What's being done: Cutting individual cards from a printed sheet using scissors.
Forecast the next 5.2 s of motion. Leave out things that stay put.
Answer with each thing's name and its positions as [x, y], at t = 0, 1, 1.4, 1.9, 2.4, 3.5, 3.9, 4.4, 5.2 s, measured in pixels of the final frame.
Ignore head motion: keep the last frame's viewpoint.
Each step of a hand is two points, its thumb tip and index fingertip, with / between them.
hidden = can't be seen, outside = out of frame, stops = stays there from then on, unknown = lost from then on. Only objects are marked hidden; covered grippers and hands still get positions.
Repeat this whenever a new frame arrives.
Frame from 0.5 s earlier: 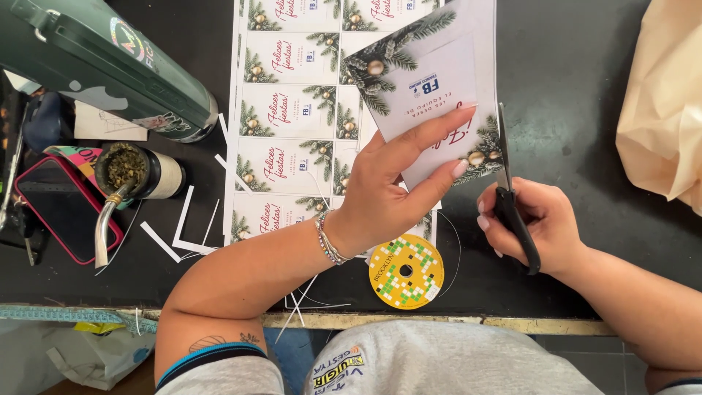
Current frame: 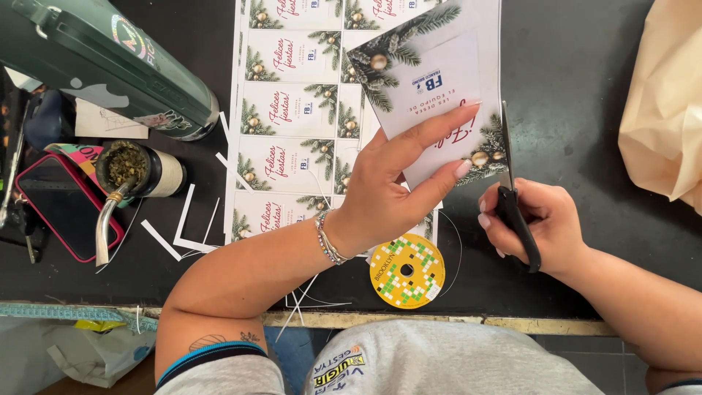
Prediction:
printed holiday greeting card: [441, 94] [464, 116] [463, 115] [461, 116] [483, 147] [485, 163] [483, 162] [485, 163] [494, 174]
black-handled scissors: [511, 195] [524, 198] [522, 196] [523, 198] [535, 196] [537, 191] [536, 187] [535, 189] [545, 179]
left hand: [459, 162]/[468, 114] [474, 187]/[488, 136] [473, 186]/[488, 135] [477, 191]/[491, 138] [485, 211]/[504, 165] [487, 223]/[507, 191] [485, 224]/[492, 209] [484, 223]/[493, 211] [488, 234]/[498, 222]
right hand: [483, 217]/[489, 214] [491, 217]/[498, 216] [487, 216]/[497, 215] [486, 220]/[494, 215] [501, 224]/[512, 218] [497, 237]/[502, 190] [491, 226]/[509, 202] [490, 229]/[511, 208] [489, 220]/[510, 197]

